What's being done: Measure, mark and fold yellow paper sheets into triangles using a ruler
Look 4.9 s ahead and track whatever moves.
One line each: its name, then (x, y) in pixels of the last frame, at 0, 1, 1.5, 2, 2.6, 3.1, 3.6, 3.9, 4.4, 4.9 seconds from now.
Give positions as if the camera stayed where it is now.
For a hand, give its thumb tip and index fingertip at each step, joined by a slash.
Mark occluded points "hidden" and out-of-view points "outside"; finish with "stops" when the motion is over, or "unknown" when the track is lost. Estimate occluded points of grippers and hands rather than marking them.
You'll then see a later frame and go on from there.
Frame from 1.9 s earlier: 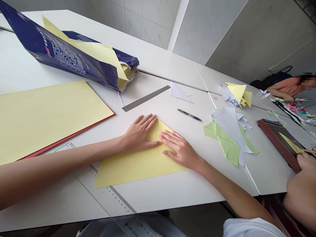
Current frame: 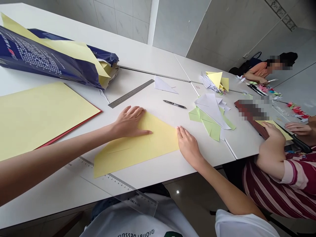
folded yellow paper sheet: (137, 145) (138, 148) (135, 151) (136, 151) (138, 151) (138, 150) (137, 150) (137, 150) (134, 150) (136, 147)
left hand: (153, 132)/(147, 111) (148, 129)/(150, 115) (150, 131)/(151, 114) (150, 130)/(150, 115) (150, 129)/(150, 115) (150, 131)/(150, 115) (150, 132)/(150, 115) (150, 132)/(151, 118) (150, 131)/(153, 120) (150, 130)/(155, 119)
right hand: (183, 137)/(176, 128) (162, 137)/(158, 126) (159, 138)/(153, 130) (154, 138)/(150, 135) (155, 136)/(149, 137) (154, 138)/(149, 137) (155, 139)/(149, 133) (145, 120)/(145, 112) (151, 122)/(152, 115) (176, 138)/(178, 129)

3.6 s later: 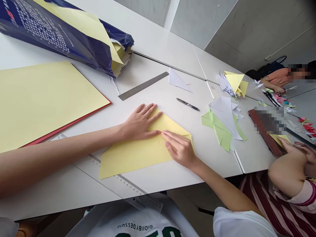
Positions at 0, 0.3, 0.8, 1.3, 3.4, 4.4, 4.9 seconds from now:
folded yellow paper sheet: (143, 147) (142, 146) (138, 146) (139, 141) (226, 121) stops
flat yellow paper sheet: (44, 101) (44, 101) (44, 101) (44, 101) hidden (139, 168) (157, 175)
clear plastic ruler: (107, 177) (107, 177) (107, 177) (107, 177) (106, 175) (148, 129) (155, 134)
left hand: (160, 132)/(162, 112) (160, 131)/(162, 116) (160, 130)/(164, 118) (160, 130)/(167, 118) unknown
right hand: (166, 142)/(160, 134) (158, 119)/(157, 109) (163, 121)/(164, 112) (187, 142)/(188, 132) (134, 203)/(124, 181) (169, 143)/(165, 130) (181, 144)/(176, 134)

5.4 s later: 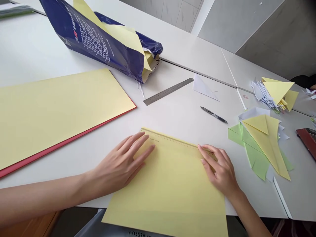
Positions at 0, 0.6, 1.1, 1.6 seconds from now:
flat yellow paper sheet: (169, 184) (167, 175) stops
left hand: (140, 160)/(155, 150) (141, 161)/(151, 138) (141, 162)/(150, 137) (142, 160)/(153, 137)

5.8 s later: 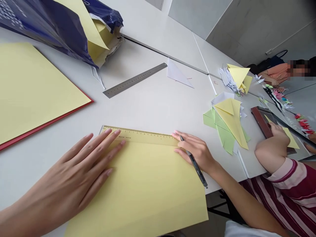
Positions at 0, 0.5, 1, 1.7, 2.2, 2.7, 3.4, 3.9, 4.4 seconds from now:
flat yellow paper sheet: (143, 181) (149, 191) (155, 171) (152, 169) (100, 216) outside (61, 201) (69, 185) (68, 185)
clear plastic ruler: (145, 138) (145, 141) (150, 146) (163, 165) (192, 152) (153, 152) (141, 156) (142, 152) (141, 153)
black and grey pen: (193, 160) (191, 175) (191, 185) (201, 212) (231, 218) (190, 195) (180, 191) (181, 184) (182, 185)
left hand: (111, 171)/(123, 145) (131, 236)/(145, 201) (163, 210)/(154, 179) (91, 177)/(130, 159) (76, 151)/(96, 154) (95, 204)/(116, 175) (96, 165)/(109, 141) (98, 166)/(111, 138) (99, 164)/(111, 138)
right hand: (176, 149)/(176, 151) (178, 157)/(176, 162) (175, 170)/(179, 173) (184, 202)/(191, 201) (219, 195)/(222, 203) (186, 178)/(184, 186) (175, 176)/(174, 184) (174, 174)/(173, 181) (174, 175)/(172, 182)

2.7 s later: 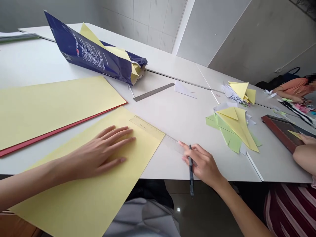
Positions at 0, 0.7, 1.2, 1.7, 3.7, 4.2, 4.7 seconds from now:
flat yellow paper sheet: (101, 165) (112, 141) (116, 136) (114, 137) hidden hidden (122, 133)
clear plastic ruler: (162, 135) (154, 135) (154, 133) (153, 134) (152, 136) (152, 136) (153, 130)
black and grey pen: (191, 170) (180, 161) (181, 155) stops
left hand: (124, 156)/(138, 140) (127, 134)/(136, 118) stops
right hand: (187, 157)/(185, 162) (178, 155)/(177, 159) (177, 154)/(176, 157) (177, 155)/(175, 157) (179, 152)/(177, 154) (178, 152)/(180, 155) (176, 153)/(180, 156)

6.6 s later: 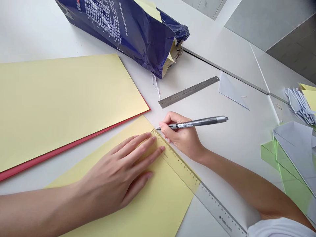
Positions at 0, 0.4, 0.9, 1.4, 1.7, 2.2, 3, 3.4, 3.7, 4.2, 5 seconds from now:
flat yellow paper sheet: (126, 192) (126, 192) (122, 198) (111, 217) (127, 224) (130, 229) (209, 225) (194, 173) (199, 187) (199, 183) (195, 179)
clear plastic ruler: (195, 184) (195, 184) (198, 189) (202, 183) (206, 168) (213, 202) (190, 213) (185, 173) (183, 190) (184, 199) (181, 195)
black and grey pen: (194, 123) (194, 123) (208, 125) (217, 125) (223, 131) stops
left hand: (146, 172)/(163, 152) (147, 172)/(163, 152) (147, 173)/(165, 152) (155, 173)/(167, 149) (161, 168)/(166, 141) (140, 181)/(144, 156) (165, 206)/(159, 181) (162, 184)/(149, 151) (158, 187)/(138, 155) (157, 186)/(142, 153) (157, 186)/(142, 153)
right hand: (160, 124)/(169, 133) (160, 125)/(169, 134) (176, 113)/(174, 119) (228, 121)/(216, 106) (220, 220)/(227, 177) outside outside (226, 227)/(218, 219) (222, 231)/(214, 221) (220, 236)/(214, 220) (224, 236)/(222, 226)

